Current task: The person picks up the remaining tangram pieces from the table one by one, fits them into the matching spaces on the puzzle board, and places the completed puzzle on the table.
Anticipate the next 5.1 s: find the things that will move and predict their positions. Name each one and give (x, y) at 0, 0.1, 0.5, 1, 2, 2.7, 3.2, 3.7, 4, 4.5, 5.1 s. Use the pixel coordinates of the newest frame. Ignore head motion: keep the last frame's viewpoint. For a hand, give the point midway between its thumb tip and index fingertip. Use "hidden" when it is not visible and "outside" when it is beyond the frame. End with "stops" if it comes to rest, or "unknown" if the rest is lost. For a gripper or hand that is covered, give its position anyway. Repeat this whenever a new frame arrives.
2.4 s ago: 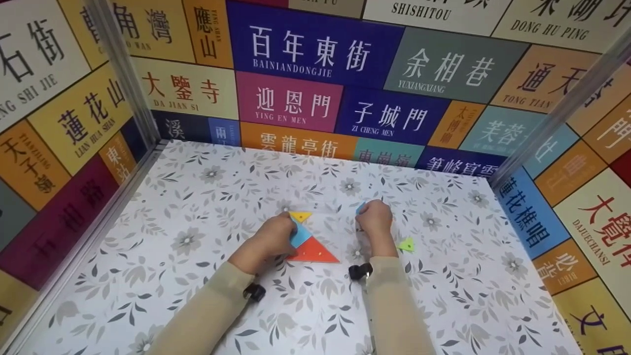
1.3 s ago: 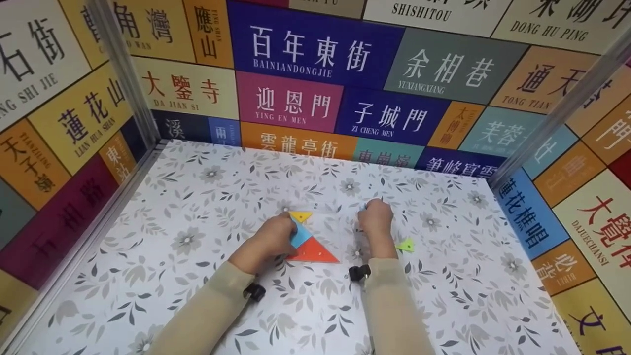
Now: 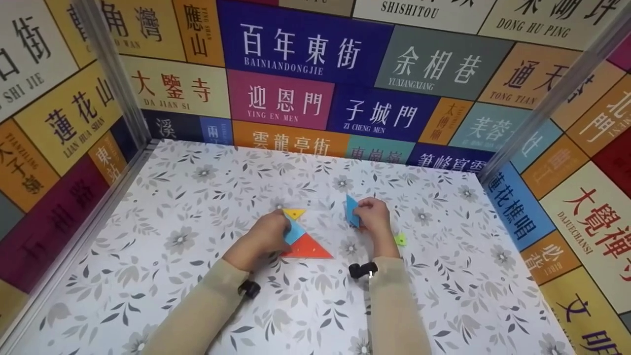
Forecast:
light blue parallelogram tangram piece: (352, 210) (351, 211) (346, 216) (340, 220) (340, 220) (330, 225) (330, 227) (329, 232) (328, 233) stops
right hand: (361, 204) (360, 206) (356, 210) (350, 214) (352, 213) (342, 219) (341, 221) (340, 226) stops

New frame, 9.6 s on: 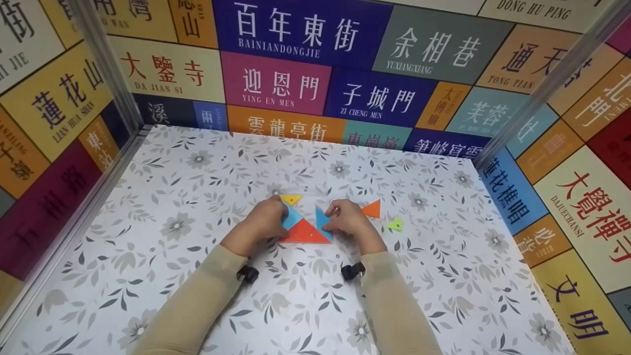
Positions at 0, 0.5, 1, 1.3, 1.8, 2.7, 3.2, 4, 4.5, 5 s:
right hand: (332, 218) (332, 219) (333, 219) (333, 218) (334, 218) (342, 209) (358, 202) (371, 210) (374, 225) (374, 238)

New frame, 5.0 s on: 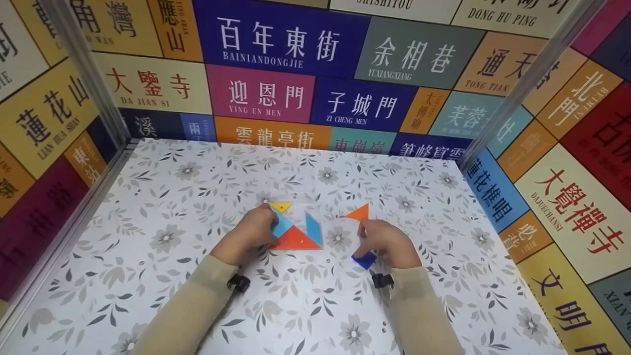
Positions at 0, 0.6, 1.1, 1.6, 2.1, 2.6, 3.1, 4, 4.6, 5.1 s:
dark blue square tangram piece: (364, 258) (360, 256) (358, 253) (355, 250) (354, 246) (352, 238) (347, 232) (335, 220) (330, 214) (323, 213)
right hand: (363, 242) (363, 246) (364, 245) (362, 239) (365, 236) (366, 228) (363, 221) (353, 212) (348, 208) (340, 206)

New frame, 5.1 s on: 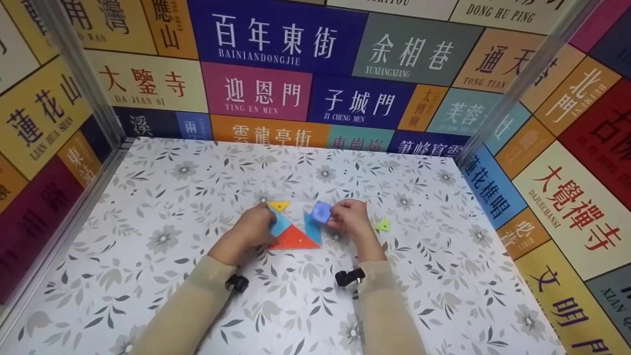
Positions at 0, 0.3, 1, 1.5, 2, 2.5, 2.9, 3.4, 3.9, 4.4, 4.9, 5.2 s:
dark blue square tangram piece: (321, 212) (318, 208) (315, 199) (305, 202) (299, 204) (296, 205) (295, 207) (292, 209) stops
right hand: (339, 205) (335, 201) (333, 194) (322, 196) (317, 197) (314, 199) (312, 201) stops

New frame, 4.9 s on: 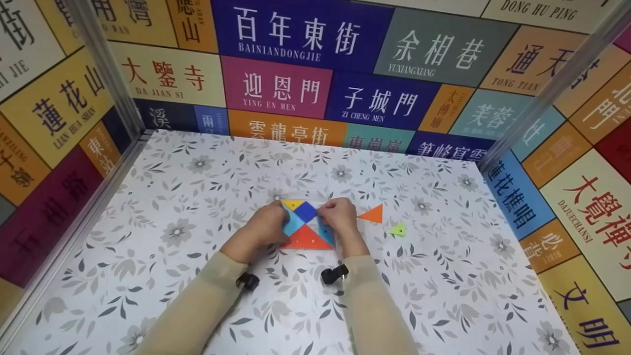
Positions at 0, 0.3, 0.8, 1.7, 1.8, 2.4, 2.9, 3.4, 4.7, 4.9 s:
left hand: (295, 228) (295, 229) (314, 217) (314, 225) (314, 225) (310, 226) stops
right hand: (327, 207) (327, 206) (328, 204) (328, 204) (328, 204) (328, 204) (328, 206) (327, 205) (377, 198) (382, 200)

